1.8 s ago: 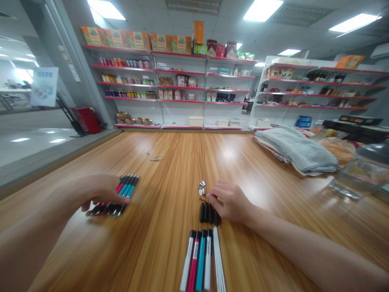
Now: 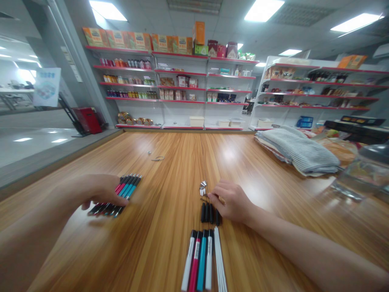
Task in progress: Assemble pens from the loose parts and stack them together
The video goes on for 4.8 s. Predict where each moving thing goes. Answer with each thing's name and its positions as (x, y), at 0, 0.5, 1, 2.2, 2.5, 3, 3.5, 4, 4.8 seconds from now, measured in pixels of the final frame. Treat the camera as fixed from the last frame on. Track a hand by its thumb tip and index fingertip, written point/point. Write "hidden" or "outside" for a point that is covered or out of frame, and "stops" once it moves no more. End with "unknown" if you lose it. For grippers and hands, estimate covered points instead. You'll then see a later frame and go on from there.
white pen barrel: (189, 260) (189, 260) (189, 260) (170, 246) (176, 240) (180, 186) (172, 185) (185, 193) hidden
left hand: (128, 195)/(116, 191) (131, 196)/(114, 196) (177, 186)/(176, 166) (173, 252)/(180, 236) (176, 245)/(180, 239) (181, 190)/(185, 190) (173, 178)/(175, 178) (186, 198)/(192, 200) (198, 205)/(200, 207)
right hand: (211, 196)/(218, 202) (212, 196)/(218, 202) (222, 182)/(218, 183) (223, 211)/(219, 207) (221, 211)/(218, 207) (213, 194)/(214, 195) (213, 194)/(214, 196) (214, 192)/(216, 194) (209, 201)/(209, 199)

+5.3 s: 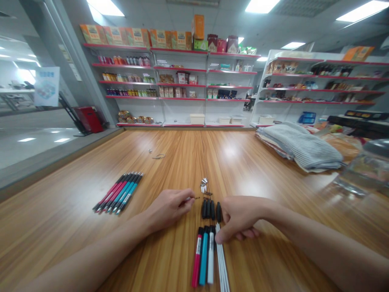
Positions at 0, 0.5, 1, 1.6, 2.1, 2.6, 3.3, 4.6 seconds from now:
thin white ink refill: (225, 259) (230, 258) (262, 259) (227, 191) (202, 198) (202, 201) (213, 189) (208, 204)
left hand: (192, 200)/(193, 202) (192, 202)/(193, 204) (192, 202)/(192, 204) (192, 202)/(192, 204) (192, 201)/(193, 203) (192, 204)/(195, 205) (189, 208)/(185, 212) (198, 207)/(200, 209)
right hand: (222, 243)/(240, 238) (231, 254)/(244, 243) (259, 252)/(264, 241) (237, 194)/(235, 192) (209, 199)/(212, 201) (206, 205)/(207, 201) (218, 188)/(206, 186) (208, 202)/(208, 203)

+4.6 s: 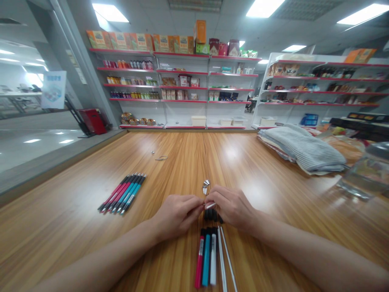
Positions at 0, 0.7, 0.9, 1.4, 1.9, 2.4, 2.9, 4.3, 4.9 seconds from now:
thin white ink refill: (210, 206) (211, 208) (210, 200) (207, 200) (208, 198) (206, 197) hidden (205, 205) (205, 204)
left hand: (200, 209)/(202, 211) (201, 209)/(198, 211) (199, 205)/(197, 208) (200, 207)/(197, 209) (200, 204)/(196, 207) (200, 203)/(198, 204) (200, 205)/(197, 207) stops
right hand: (210, 204)/(210, 204) (213, 204)/(214, 207) (211, 204)/(213, 203) (214, 202)/(212, 202) (218, 204)/(206, 191) (214, 202)/(205, 191) (213, 199)/(216, 204) (214, 204)/(217, 209) (212, 205)/(216, 209)

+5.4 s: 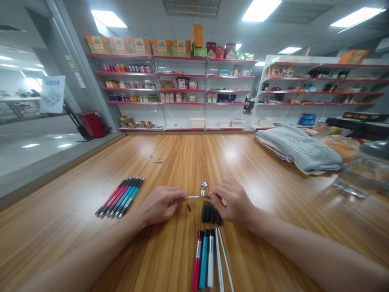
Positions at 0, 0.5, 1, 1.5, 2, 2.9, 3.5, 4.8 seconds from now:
thin white ink refill: (191, 197) (194, 211) (196, 197) (208, 208) (194, 196) (200, 201) (193, 191) (195, 195)
small dark pen spring: (189, 208) (190, 203) (192, 199) hidden hidden (206, 200) (210, 186) (212, 188)
left hand: (182, 201)/(185, 203) (183, 209)/(190, 208) (189, 202)/(192, 203) (197, 212)/(202, 214) (188, 199)/(186, 205) (194, 205)/(192, 209) (190, 196)/(185, 204) (192, 199)/(188, 206)
right hand: (213, 195)/(215, 200) (214, 194)/(218, 200) (211, 200)/(212, 199) (208, 211)/(207, 210) (213, 196)/(208, 193) (213, 194)/(215, 204) (216, 189)/(211, 177) (214, 187)/(215, 187)

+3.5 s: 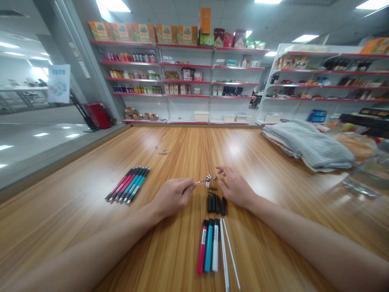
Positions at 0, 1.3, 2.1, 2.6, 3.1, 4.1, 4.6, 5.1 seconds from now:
thin white ink refill: (198, 182) (200, 187) (204, 188) (205, 190) (201, 185) (201, 187) (203, 190) (202, 190)
black pen grip section: (224, 206) (224, 206) (224, 206) (224, 206) (224, 206) (225, 191) (219, 192) (218, 192)
small dark pen spring: (215, 178) (217, 180) (209, 188) (209, 189) (206, 183) (205, 185) (209, 190) (209, 190)
left hand: (195, 187)/(190, 194) (197, 190)/(192, 197) (200, 191)/(197, 197) (200, 194)/(197, 198) (198, 189)/(194, 195) (198, 190)/(193, 196) (198, 194)/(195, 197) (197, 194)/(194, 197)
right hand: (221, 182)/(216, 170) (220, 179)/(221, 179) (214, 190)/(210, 186) (214, 190)/(208, 188) (222, 180)/(216, 179) (231, 198)/(234, 198) (224, 199)/(224, 196) (225, 198)/(224, 195)

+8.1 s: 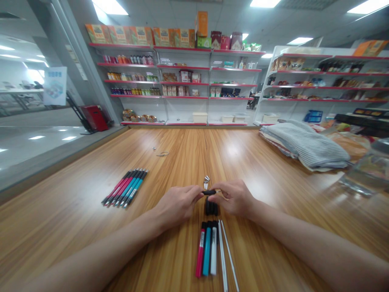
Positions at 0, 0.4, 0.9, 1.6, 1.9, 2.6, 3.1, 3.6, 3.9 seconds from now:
black pen grip section: (210, 192) (210, 194) (211, 196) (210, 198) (211, 198) (207, 195) (177, 166) (173, 166) (171, 165)
left hand: (202, 196)/(200, 198) (201, 199)/(199, 200) (203, 200)/(201, 199) (203, 203)/(200, 202) (203, 202)/(201, 202) (204, 200)/(200, 197) (178, 168)/(183, 173) (176, 169)/(179, 173) (174, 167)/(178, 166)
right hand: (212, 198)/(212, 191) (212, 199)/(214, 195) (213, 200)/(216, 199) (213, 202)/(214, 201) (212, 205)/(213, 201) (222, 193)/(214, 188) (230, 176)/(223, 174) (228, 172)/(221, 172) (225, 179)/(218, 181)

